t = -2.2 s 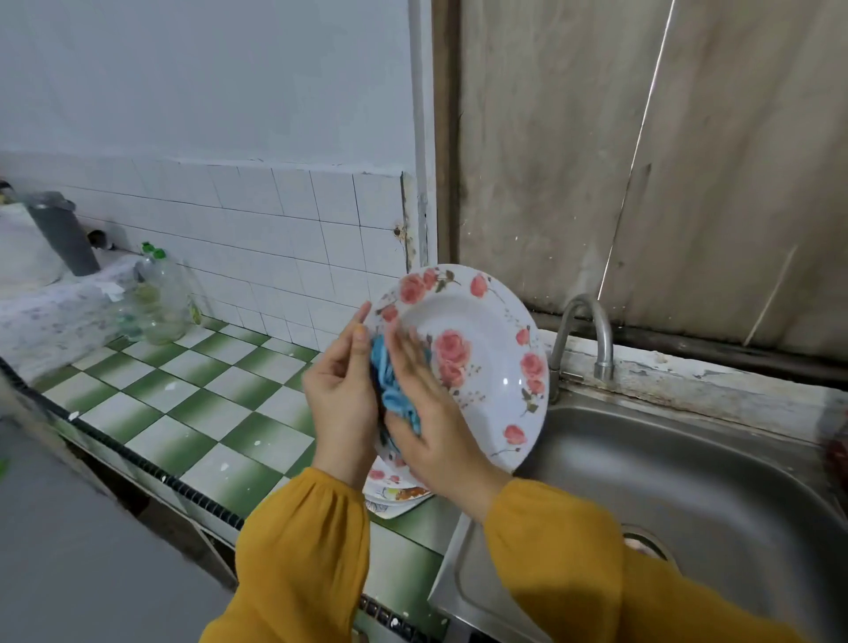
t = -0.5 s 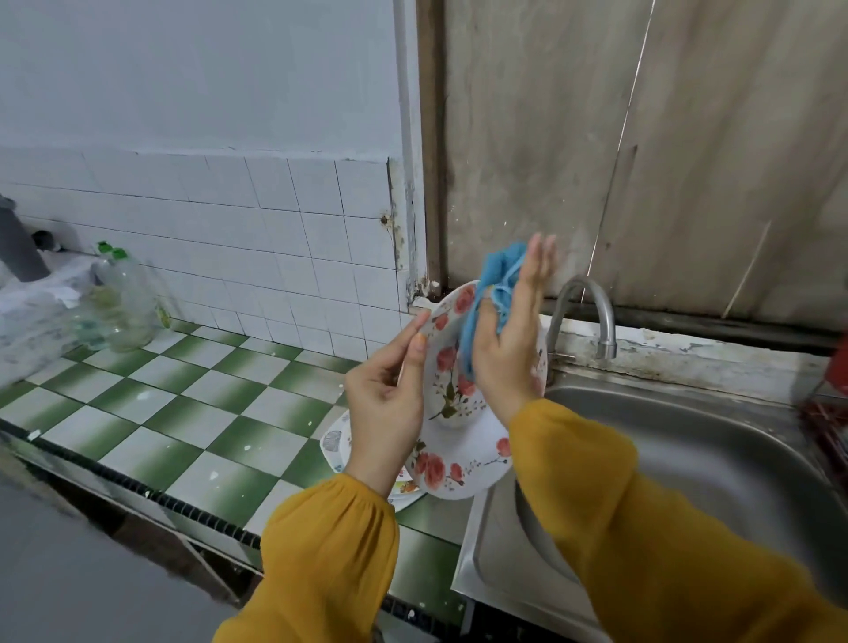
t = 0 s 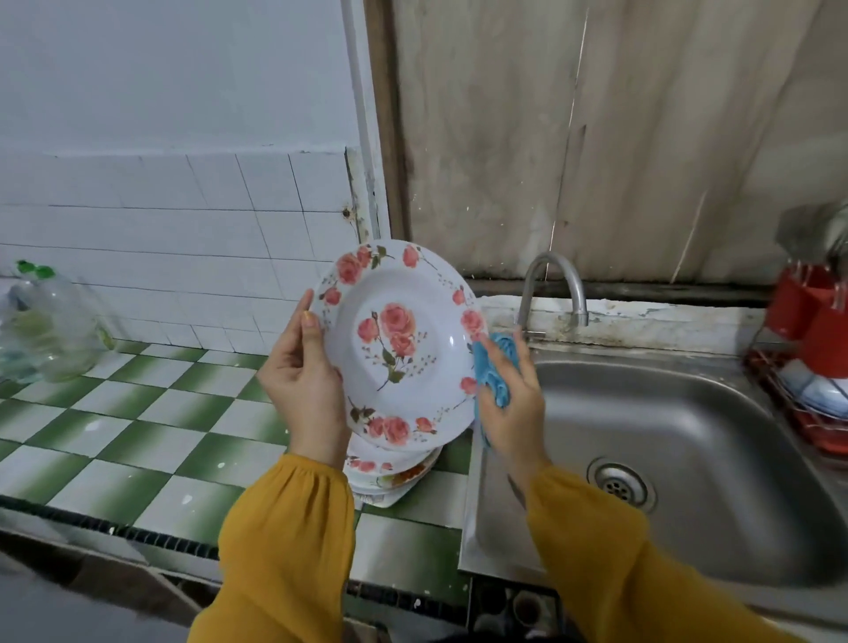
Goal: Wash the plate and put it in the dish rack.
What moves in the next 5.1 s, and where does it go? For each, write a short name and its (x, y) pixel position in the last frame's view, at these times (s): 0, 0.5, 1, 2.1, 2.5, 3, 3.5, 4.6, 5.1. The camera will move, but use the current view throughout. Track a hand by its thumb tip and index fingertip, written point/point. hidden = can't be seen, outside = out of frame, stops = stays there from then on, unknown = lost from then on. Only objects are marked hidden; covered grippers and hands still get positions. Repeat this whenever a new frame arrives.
white deep plate with pink roses: (398, 345) (508, 373) (724, 450) outside outside outside outside outside outside
blue cloth: (496, 370) (589, 477) outside outside outside outside outside outside outside
left hand: (310, 317)/(304, 294) (401, 357)/(400, 335) (615, 458)/(625, 427) outside outside outside outside outside (789, 565)/(718, 501)
right hand: (477, 380)/(487, 329) (552, 389)/(585, 343) (812, 457)/(824, 387) outside outside outside outside outside outside

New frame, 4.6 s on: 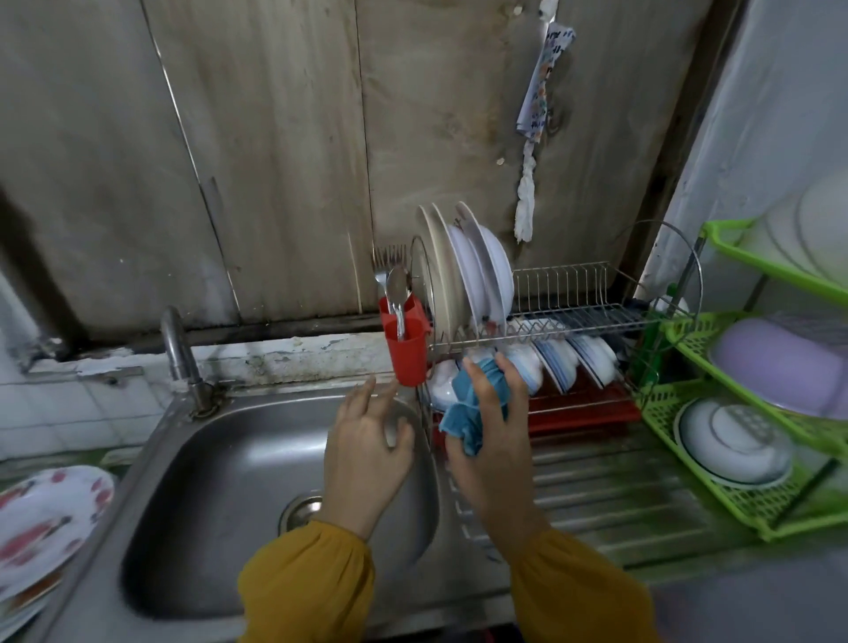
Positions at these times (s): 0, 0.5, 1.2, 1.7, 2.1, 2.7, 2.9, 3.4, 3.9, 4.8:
white deep plate with pink roses: (34, 528) (34, 528) (34, 528) (76, 544) (81, 553) (73, 559) (70, 555) (39, 552) outside outside
blue cloth: (473, 403) (305, 580) outside outside (83, 538) (79, 526) (73, 526) outside outside outside
left hand: (405, 418)/(392, 380) (205, 618)/(205, 558) outside outside outside outside outside outside outside outside
right hand: (448, 418)/(467, 361) (288, 616)/(284, 530) outside outside outside/(3, 571) outside outside outside outside outside

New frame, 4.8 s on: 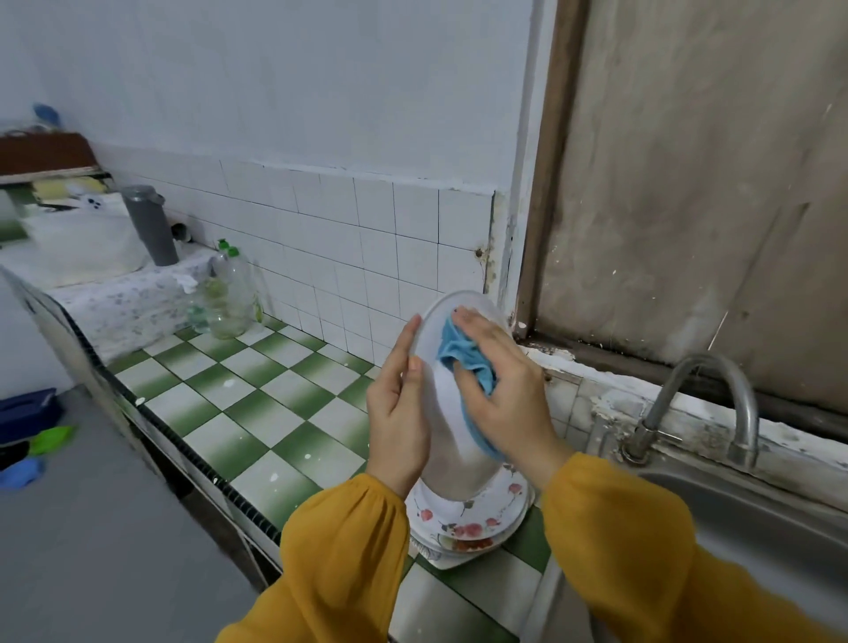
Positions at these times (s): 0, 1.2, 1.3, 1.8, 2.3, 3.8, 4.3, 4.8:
white deep plate with pink roses: (461, 395) (462, 326) (460, 325) (473, 357) (451, 336) (484, 364) (499, 332) (482, 327)
blue cloth: (468, 371) (561, 340) (564, 333) (511, 315) (440, 338) (481, 317) (595, 318) (508, 372)
left hand: (418, 358)/(419, 319) (360, 297)/(365, 261) (357, 299)/(360, 265) (411, 307)/(423, 276) (375, 303)/(384, 265) (441, 307)/(450, 275) (412, 284)/(422, 247) (383, 299)/(387, 267)
right hand: (456, 358)/(455, 313) (562, 296)/(573, 274) (560, 290)/(573, 266) (494, 270)/(495, 229) (430, 348)/(432, 287) (471, 287)/(469, 239) (587, 263)/(594, 239) (493, 373)/(508, 309)

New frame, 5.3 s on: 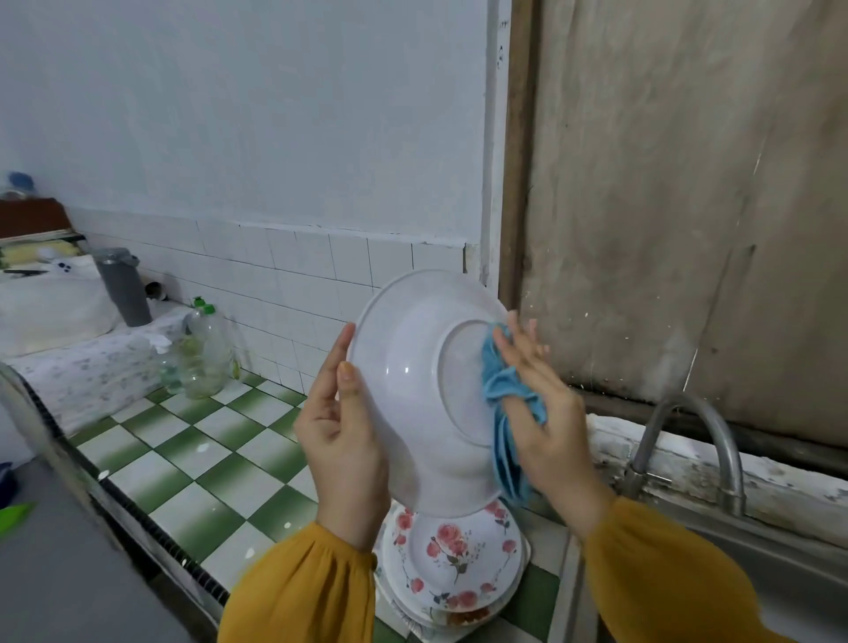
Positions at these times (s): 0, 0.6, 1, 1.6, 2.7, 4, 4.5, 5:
white deep plate with pink roses: (436, 392) (470, 411) (466, 417) (425, 394) (466, 379) (437, 436) (438, 445) (481, 466)
blue cloth: (507, 404) (546, 374) (506, 363) (527, 402) (567, 398) (455, 424) (457, 417) (464, 374)
left hand: (343, 364)/(346, 328) (405, 365)/(414, 333) (413, 384)/(429, 348) (327, 368)/(325, 336) (356, 371)/(372, 346) (360, 389)/(362, 355) (365, 393)/(367, 356) (417, 405)/(418, 366)
right hand: (499, 380)/(497, 320) (541, 308)/(526, 325) (495, 312)/(504, 281) (515, 362)/(528, 333) (577, 360)/(573, 367) (452, 427)/(448, 370) (458, 421)/(470, 359) (458, 361)/(508, 318)

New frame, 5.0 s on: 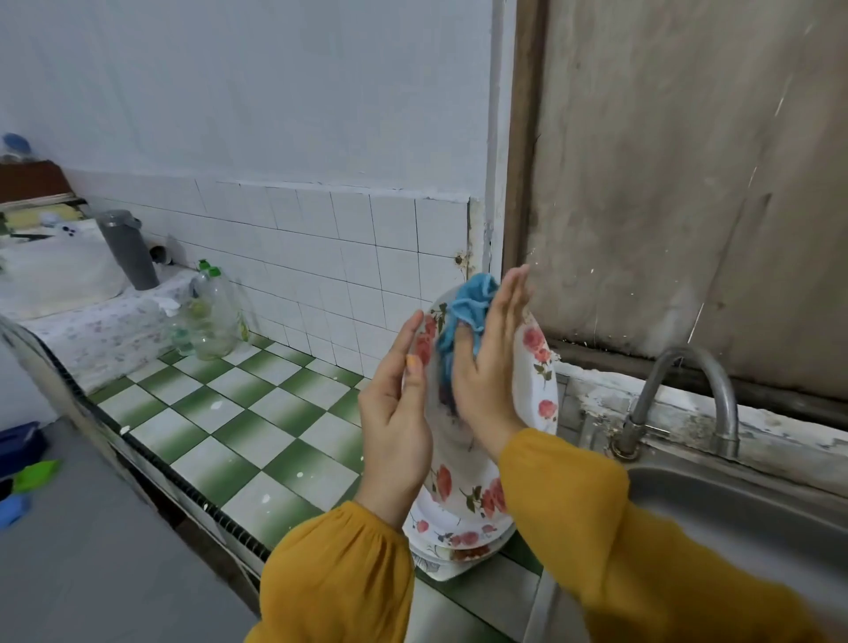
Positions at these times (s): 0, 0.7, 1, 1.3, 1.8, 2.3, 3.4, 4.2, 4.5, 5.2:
white deep plate with pink roses: (480, 406) (423, 388) (459, 409) (465, 402) (468, 399) (429, 398) (480, 417) (425, 368) (466, 380) (440, 377)
blue cloth: (465, 322) (434, 394) (448, 328) (425, 327) (417, 367) (422, 415) (453, 313) (409, 401) (448, 318) (413, 435)
left hand: (418, 349)/(419, 312) (352, 332)/(347, 297) (396, 348)/(398, 307) (390, 345)/(385, 301) (393, 347)/(390, 305) (351, 352)/(344, 312) (406, 351)/(410, 317) (344, 326)/(347, 298) (392, 332)/(398, 307) (369, 333)/(369, 302)
right hand: (459, 310)/(510, 267) (431, 399)/(438, 337) (441, 329)/(476, 267) (412, 324)/(446, 267) (395, 371)/(426, 301) (423, 423)/(425, 352) (442, 307)/(495, 255) (417, 409)/(411, 350) (442, 319)/(479, 268) (408, 434)/(409, 372)

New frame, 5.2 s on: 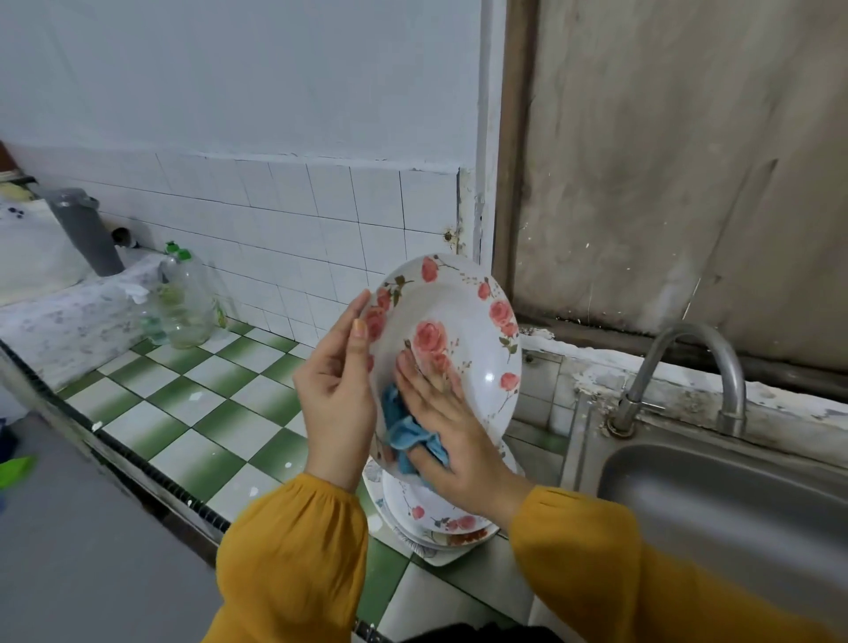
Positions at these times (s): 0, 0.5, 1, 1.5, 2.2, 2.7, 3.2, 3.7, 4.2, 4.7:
white deep plate with pink roses: (439, 367) (439, 382) (441, 397) (429, 443) (371, 423) (449, 475) outside hidden hidden hidden
blue cloth: (409, 430) (518, 382) (539, 390) (468, 393) (350, 439) (552, 541) outside hidden hidden hidden
left hand: (358, 321)/(357, 286) (343, 378)/(383, 363) (348, 445)/(348, 417) (336, 380)/(341, 360) (310, 367)/(307, 329) (400, 391)/(418, 343) outside unknown
right hand: (403, 429)/(403, 362) (535, 358)/(512, 351) (523, 333)/(523, 361) (442, 364)/(438, 357) (343, 444)/(328, 403) (522, 493)/(569, 419) outside unknown

